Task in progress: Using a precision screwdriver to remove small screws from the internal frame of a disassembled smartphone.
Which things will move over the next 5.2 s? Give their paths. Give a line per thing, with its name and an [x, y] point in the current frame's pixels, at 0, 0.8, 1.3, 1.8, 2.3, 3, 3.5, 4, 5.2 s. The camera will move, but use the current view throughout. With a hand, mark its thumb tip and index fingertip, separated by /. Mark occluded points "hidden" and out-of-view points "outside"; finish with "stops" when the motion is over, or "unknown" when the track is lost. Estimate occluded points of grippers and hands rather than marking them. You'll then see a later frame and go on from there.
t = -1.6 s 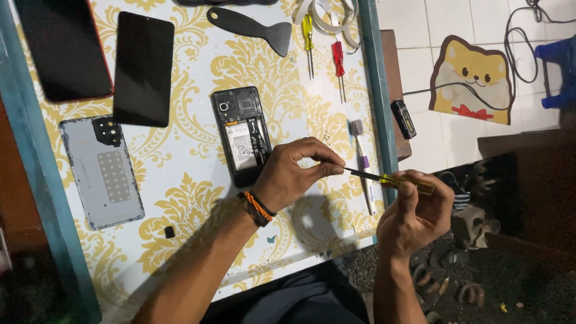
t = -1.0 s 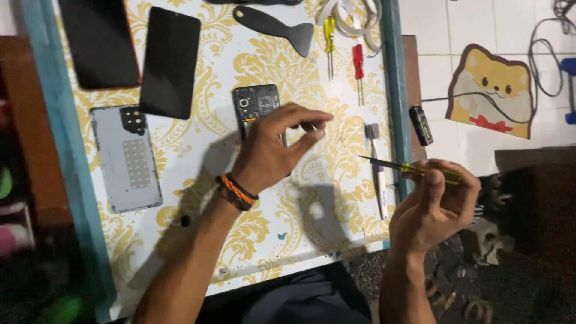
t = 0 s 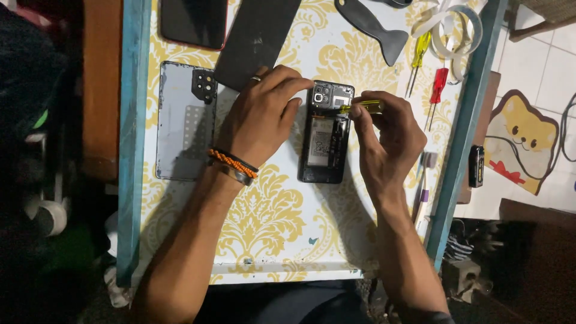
yellow-handled precision screwdriver with black shaft: [353, 107] [349, 108] [343, 100] [343, 101] [338, 103] [341, 103] [343, 101] stops
left hand: [293, 99]/[313, 86] [293, 99]/[312, 88] [277, 106]/[310, 88] [292, 107]/[317, 88] [327, 106]/[330, 103] [342, 106]/[329, 97] [334, 102]/[327, 99] [339, 106]/[330, 101] [328, 106]/[331, 104]
right hand: [354, 106]/[368, 97] [349, 106]/[359, 99] [333, 103]/[344, 91] [324, 102]/[349, 98] [344, 102]/[352, 69] [337, 102]/[348, 99] [336, 102]/[349, 95] [328, 107]/[346, 96] [333, 107]/[347, 98]

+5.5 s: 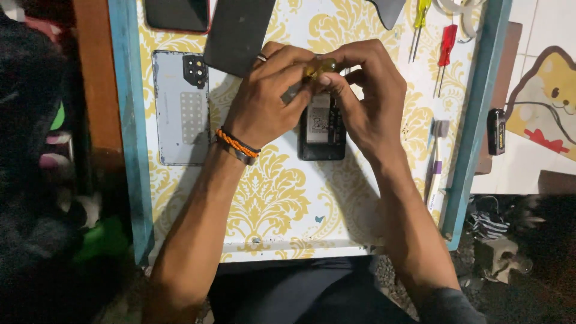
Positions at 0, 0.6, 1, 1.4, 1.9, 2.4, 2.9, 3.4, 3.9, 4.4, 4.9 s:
yellow-handled precision screwdriver with black shaft: [320, 68] [328, 71] [334, 75] [331, 72] [327, 74] [333, 67] [490, 154] [444, 160] [435, 171] [441, 159] [409, 101]
left hand: [318, 76]/[322, 69] [319, 77]/[321, 68] [312, 75]/[323, 78] [315, 70]/[323, 63] [306, 124]/[313, 53] [309, 124]/[317, 46] [306, 127]/[314, 51] [310, 128]/[315, 53] [310, 128]/[315, 52] [334, 125]/[348, 90] [362, 127]/[362, 115]
right hand: [322, 73]/[329, 61] [319, 76]/[331, 63] [330, 82]/[324, 62] [326, 80]/[322, 47] [319, 82]/[320, 66] [317, 70]/[331, 65] [530, 165]/[526, 154] [470, 169]/[466, 162] [464, 173]/[461, 168] [485, 157]/[476, 152] [456, 77]/[438, 75]

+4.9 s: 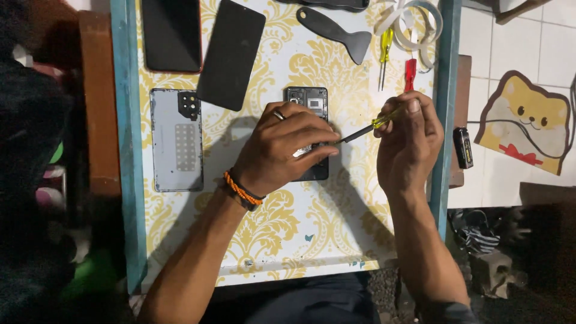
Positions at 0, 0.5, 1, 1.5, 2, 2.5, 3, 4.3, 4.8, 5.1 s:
yellow-handled precision screwdriver with black shaft: [376, 124] [379, 128] [377, 131] [376, 132] [375, 133] [369, 134] [367, 134] [356, 165] [348, 167] [345, 169]
left hand: [338, 148]/[337, 138] [336, 138]/[331, 138] [335, 140]/[328, 139] [334, 137]/[327, 139] [333, 137]/[325, 141] [324, 131]/[322, 140] [324, 134]/[323, 140] [309, 162]/[316, 154] [308, 162]/[316, 155] [304, 161]/[317, 153]
right hand: [411, 103]/[398, 102] [417, 111]/[405, 107] [414, 121]/[406, 116] [413, 122]/[405, 117] [409, 123]/[403, 119] [393, 126]/[398, 123] [391, 125]/[393, 123] [368, 159]/[376, 154] [354, 164]/[367, 159] [336, 168]/[348, 163]

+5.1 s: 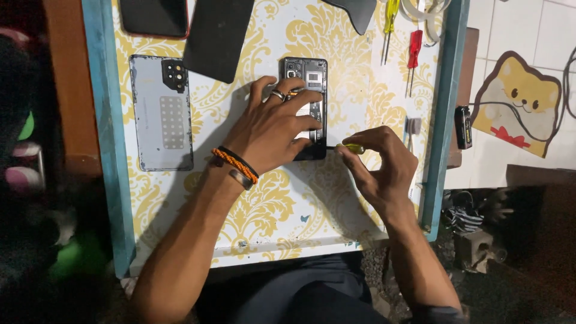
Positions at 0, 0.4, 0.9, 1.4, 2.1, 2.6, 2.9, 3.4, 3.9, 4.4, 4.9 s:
left hand: [303, 139]/[316, 132] [341, 147]/[331, 142] [340, 154]/[341, 138] [301, 145]/[318, 132] [303, 145]/[316, 132] [306, 147]/[316, 130] [303, 144]/[317, 131] [309, 147]/[319, 131] [302, 149]/[318, 132] [302, 158]/[317, 126] [301, 158]/[318, 126]
right hand: [338, 147]/[351, 141] [324, 146]/[352, 146] [344, 150]/[347, 136] [342, 159]/[354, 144] [348, 158]/[350, 142] [338, 153]/[355, 138] [351, 154]/[352, 135] [345, 157]/[359, 144] [345, 156]/[349, 141] [356, 140]/[357, 133] [347, 147]/[351, 137]

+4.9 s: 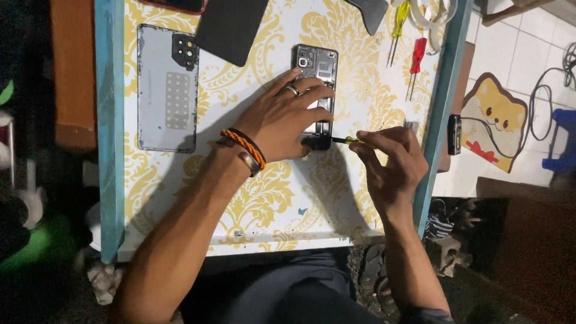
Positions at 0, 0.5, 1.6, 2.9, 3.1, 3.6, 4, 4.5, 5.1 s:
yellow-handled precision screwdriver with black shaft: [352, 140] [350, 141] [351, 142] [351, 141] [353, 139] [447, 147] [415, 163] [411, 157] [409, 180]
left hand: [305, 151]/[325, 121] [305, 150]/[323, 121] [304, 150]/[323, 122] [306, 151]/[323, 122] [306, 151]/[323, 122] [306, 150]/[326, 122] [306, 149]/[325, 123] [305, 150]/[329, 122] [357, 163]/[374, 153]
right hand: [356, 142]/[362, 132] [353, 145]/[362, 134] [348, 147]/[361, 134] [349, 152]/[358, 140] [350, 145]/[363, 133] [474, 159]/[479, 149] [424, 170]/[427, 158] [419, 165]/[422, 153] [436, 187]/[430, 174]

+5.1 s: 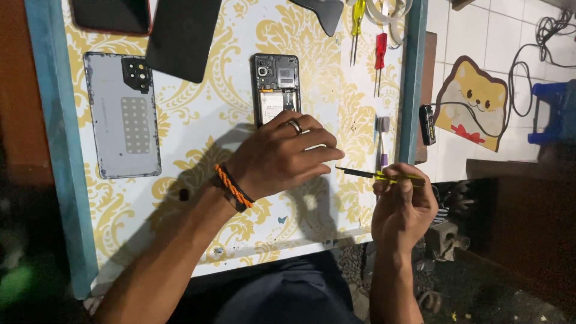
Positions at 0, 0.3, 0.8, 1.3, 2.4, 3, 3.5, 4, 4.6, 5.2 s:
yellow-handled precision screwdriver with black shaft: [380, 176] [378, 178] [379, 179] [376, 180] [367, 184] [372, 184] [372, 184] [377, 179] [298, 146] [292, 147]
left hand: [326, 165]/[339, 154] [334, 164]/[336, 163] [338, 162]/[327, 165] [335, 160]/[323, 164] [331, 157]/[318, 164] [334, 159]/[322, 166] [336, 164]/[324, 166] [322, 158]/[320, 147] [262, 128]/[266, 112] [259, 129]/[264, 114]
right hand: [405, 181]/[400, 168] [404, 184]/[400, 169] [403, 186]/[399, 172] [398, 187]/[395, 172] [383, 191]/[384, 178] [392, 191]/[389, 178] [395, 190]/[392, 179] [402, 182]/[396, 174] [296, 144]/[297, 137] [290, 147]/[292, 139]

